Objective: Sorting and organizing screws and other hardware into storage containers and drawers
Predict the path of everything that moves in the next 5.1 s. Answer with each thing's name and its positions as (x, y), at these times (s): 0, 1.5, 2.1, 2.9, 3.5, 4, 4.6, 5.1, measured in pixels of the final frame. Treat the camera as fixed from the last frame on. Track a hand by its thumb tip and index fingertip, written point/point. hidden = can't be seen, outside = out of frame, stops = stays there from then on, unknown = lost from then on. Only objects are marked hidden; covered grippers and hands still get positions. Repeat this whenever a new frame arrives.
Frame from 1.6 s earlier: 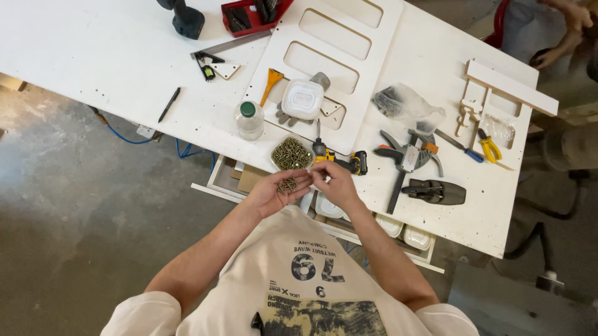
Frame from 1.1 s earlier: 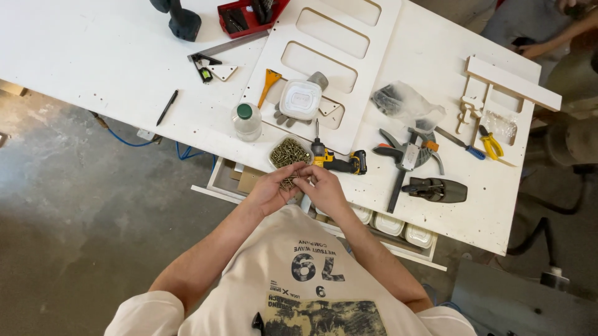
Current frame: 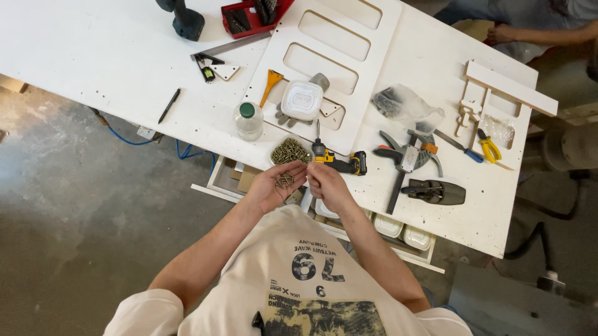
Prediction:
left hand: (286, 164)/(298, 161) (292, 170)/(297, 161) (289, 167)/(299, 157) (291, 180)/(302, 166) (289, 175)/(300, 163) (286, 170)/(298, 158) (289, 167)/(300, 159) (293, 169)/(303, 159)
right hand: (310, 166)/(310, 177) (298, 173)/(297, 172) (322, 169)/(313, 177) (296, 182)/(299, 179) (295, 178)/(298, 175) (315, 169)/(310, 168) (296, 175)/(289, 170) (297, 178)/(304, 176)

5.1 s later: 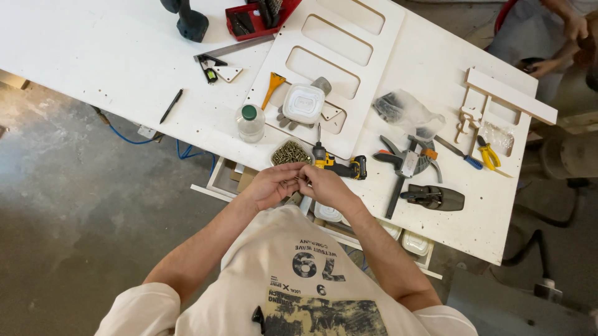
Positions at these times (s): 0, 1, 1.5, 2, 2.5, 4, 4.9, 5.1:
clear plastic tub of screws: (292, 154) (292, 154) (292, 154) (292, 154) (292, 154) (280, 214) (370, 198) (371, 196)
few picked brass screws: hidden hidden hidden (341, 196) (429, 133) hidden hidden hidden
wide white workbench drawer: (322, 216) (322, 216) (322, 216) (322, 216) (322, 216) (323, 216) (329, 231) (335, 230)
left hand: (294, 173)/(304, 163) (284, 164)/(296, 164) (283, 163)/(297, 166) (286, 153)/(285, 155) (277, 176)/(281, 178) (266, 219)/(261, 203) (358, 183)/(351, 190) (321, 135)/(322, 142)
right hand: (298, 182)/(304, 180) (292, 177)/(291, 175) (287, 179)/(288, 176) (337, 185)/(336, 184) (430, 127)/(428, 123) (331, 248)/(337, 235) (348, 275)/(352, 267) (355, 270)/(355, 267)

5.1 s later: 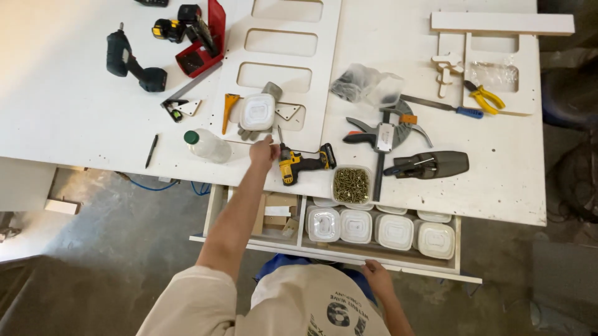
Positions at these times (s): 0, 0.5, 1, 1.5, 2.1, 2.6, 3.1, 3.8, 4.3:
clear plastic tub of screws: (351, 185) (351, 185) (349, 186) (346, 187) (332, 230) (332, 247) hidden hidden hidden
white square plastic lid: (257, 111) (287, 120) (349, 183) (346, 184) (332, 227) (333, 244) hidden hidden hidden
wide white workbench drawer: (333, 228) (323, 228) (323, 228) (323, 228) (323, 228) (321, 227) (315, 225) (307, 226) (314, 211)
left hand: (273, 138)/(275, 144) (278, 141)/(277, 150) (333, 187)/(323, 187) (330, 185)/(327, 188) (324, 208)/(317, 205) (300, 256)/(295, 251) (296, 264)/(293, 252) (287, 245)/(289, 245) (293, 221)/(296, 221)
right hand: (362, 265)/(365, 262) (357, 241)/(357, 239) (362, 199)/(369, 194) (361, 197)/(364, 201) (353, 218)/(355, 221) (347, 251)/(348, 253) (327, 195)/(328, 197) (347, 250)/(344, 250) (350, 224)/(352, 227)

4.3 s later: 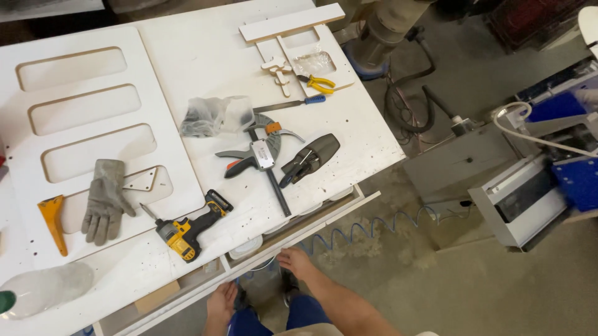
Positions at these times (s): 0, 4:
left hand: (226, 283)/(228, 281) outside

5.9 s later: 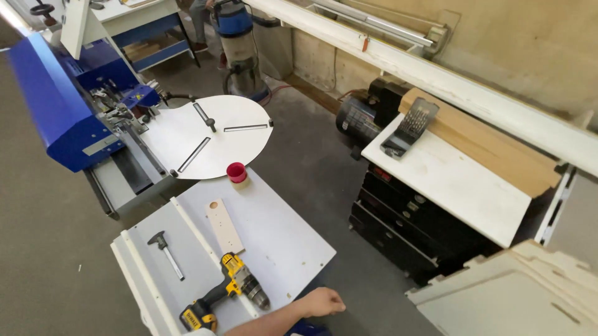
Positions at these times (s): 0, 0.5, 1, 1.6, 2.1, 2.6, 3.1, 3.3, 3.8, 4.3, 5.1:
black-fronted tool chest drawer: (411, 201) (411, 201) (420, 206) (390, 229) (385, 233) (384, 224) stops
gray organizer case with clear lid: hidden hidden hidden (380, 226) (380, 226) (375, 234) (373, 237) (373, 236) (375, 240) (367, 268) (244, 312)
left hand: (344, 305)/(343, 308) (403, 208)/(399, 216) (420, 191)/(413, 202) (387, 245)/(374, 246) (363, 270)/(354, 277) (343, 212)/(340, 214) (346, 206)/(344, 211) (350, 201)/(342, 206) (352, 194)/(346, 207) (333, 236)/(335, 247) outside

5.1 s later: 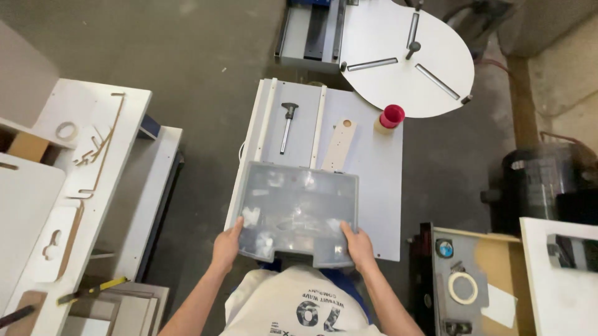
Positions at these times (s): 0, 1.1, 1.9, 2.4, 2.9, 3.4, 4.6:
gray organizer case with clear lid: (297, 214) (292, 152) (291, 154) (292, 152) (292, 152) (293, 157) (293, 150)
left hand: (240, 220)/(243, 237) (242, 132)/(245, 152) (241, 130)/(240, 151) (242, 127)/(236, 147) (242, 129)/(237, 149) (242, 133)/(245, 150) (247, 144)/(249, 151)
right hand: (342, 222)/(347, 230) (321, 126)/(329, 146) (322, 133)/(331, 155) (327, 132)/(329, 153) (327, 131)/(329, 151) (324, 139)/(331, 155) (329, 156)/(315, 166)

